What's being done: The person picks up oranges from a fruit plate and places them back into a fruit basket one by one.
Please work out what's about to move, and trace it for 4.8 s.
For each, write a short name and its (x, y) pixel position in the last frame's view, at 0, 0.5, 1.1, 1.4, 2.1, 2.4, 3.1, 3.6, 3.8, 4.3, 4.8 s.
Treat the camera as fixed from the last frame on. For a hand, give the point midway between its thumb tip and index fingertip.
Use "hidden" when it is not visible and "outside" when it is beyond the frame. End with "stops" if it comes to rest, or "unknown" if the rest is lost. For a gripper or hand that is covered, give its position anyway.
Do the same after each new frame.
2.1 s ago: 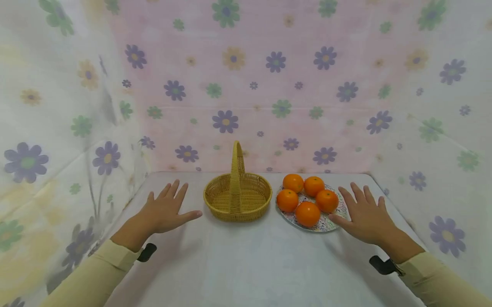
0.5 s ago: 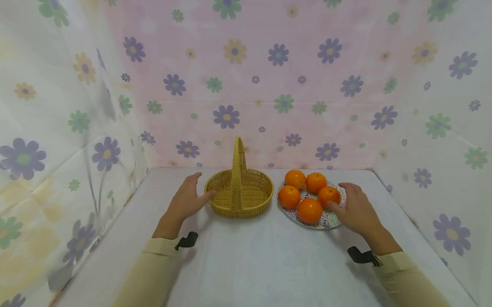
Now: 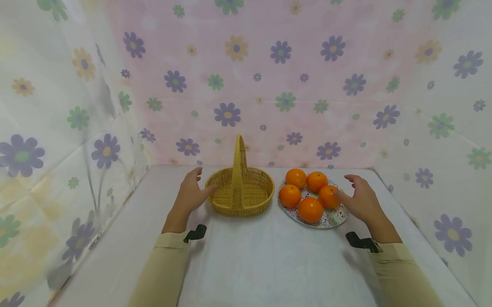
orange: (330, 197) (330, 197) (330, 196) (330, 197) (332, 195) (333, 192) (323, 179) (312, 172) (305, 170) (294, 174) (282, 176)
left hand: (204, 176) (205, 179) (203, 184) (203, 184) (205, 187) stops
right hand: (334, 184) (325, 190) (324, 194) (324, 194) (326, 192) (327, 189) (317, 176) (307, 169) (300, 168) (288, 170) (277, 174)

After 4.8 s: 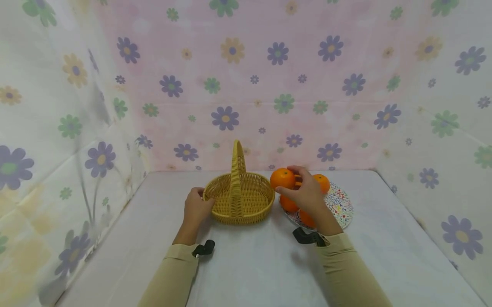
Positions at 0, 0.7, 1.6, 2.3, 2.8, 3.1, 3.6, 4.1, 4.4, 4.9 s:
orange: (283, 180) (268, 188) (258, 196) (255, 200) (254, 201) (253, 202) (253, 202) (252, 203) stops
right hand: (277, 177) (262, 185) (251, 194) (249, 198) stops

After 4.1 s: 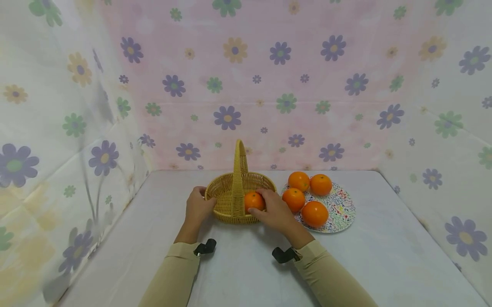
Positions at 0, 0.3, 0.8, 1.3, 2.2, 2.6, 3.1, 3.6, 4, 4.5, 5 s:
right hand: (248, 200) (247, 201) (248, 200) (256, 192) (281, 184) (285, 185) (287, 190) (288, 195) stops

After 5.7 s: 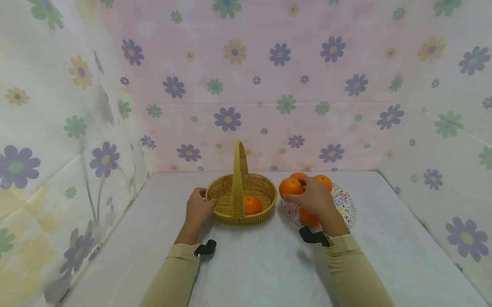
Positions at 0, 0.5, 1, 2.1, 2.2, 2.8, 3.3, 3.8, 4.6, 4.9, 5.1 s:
orange: (252, 206) (252, 206) (252, 206) (252, 206) (252, 206) (242, 205) (237, 205) (235, 206) stops
orange: (291, 189) (284, 185) (275, 186) (265, 192) (265, 192) (262, 196) (259, 199) (258, 200) stops
right hand: (284, 187) (279, 183) (270, 184) (261, 191) (260, 192) (256, 195) (255, 198) stops

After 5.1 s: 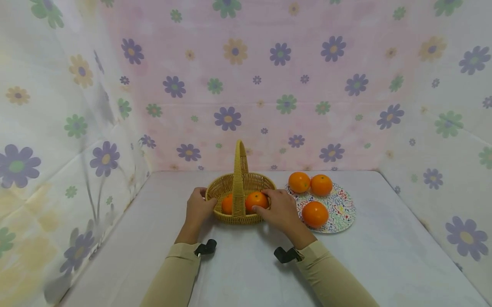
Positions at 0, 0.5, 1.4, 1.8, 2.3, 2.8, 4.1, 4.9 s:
orange: (315, 214) (315, 214) (315, 214) (315, 214) (315, 214) (313, 214) (314, 205) (309, 198)
right hand: (253, 199) (253, 200) (273, 195) (290, 200) (301, 202) (308, 211) (309, 202) (304, 195)

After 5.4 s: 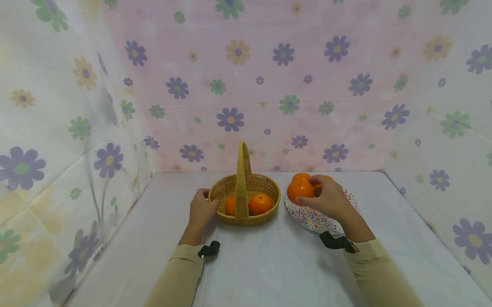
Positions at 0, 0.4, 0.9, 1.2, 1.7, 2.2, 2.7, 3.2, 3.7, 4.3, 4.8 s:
orange: (301, 192) (291, 188) (284, 181) (278, 182) (271, 183) (264, 180) (257, 179) (255, 182) (255, 184) stops
right hand: (296, 191) (285, 187) (279, 179) (275, 180) (268, 180) (260, 179) (253, 178) (252, 181) (251, 183) (251, 187) (254, 183)

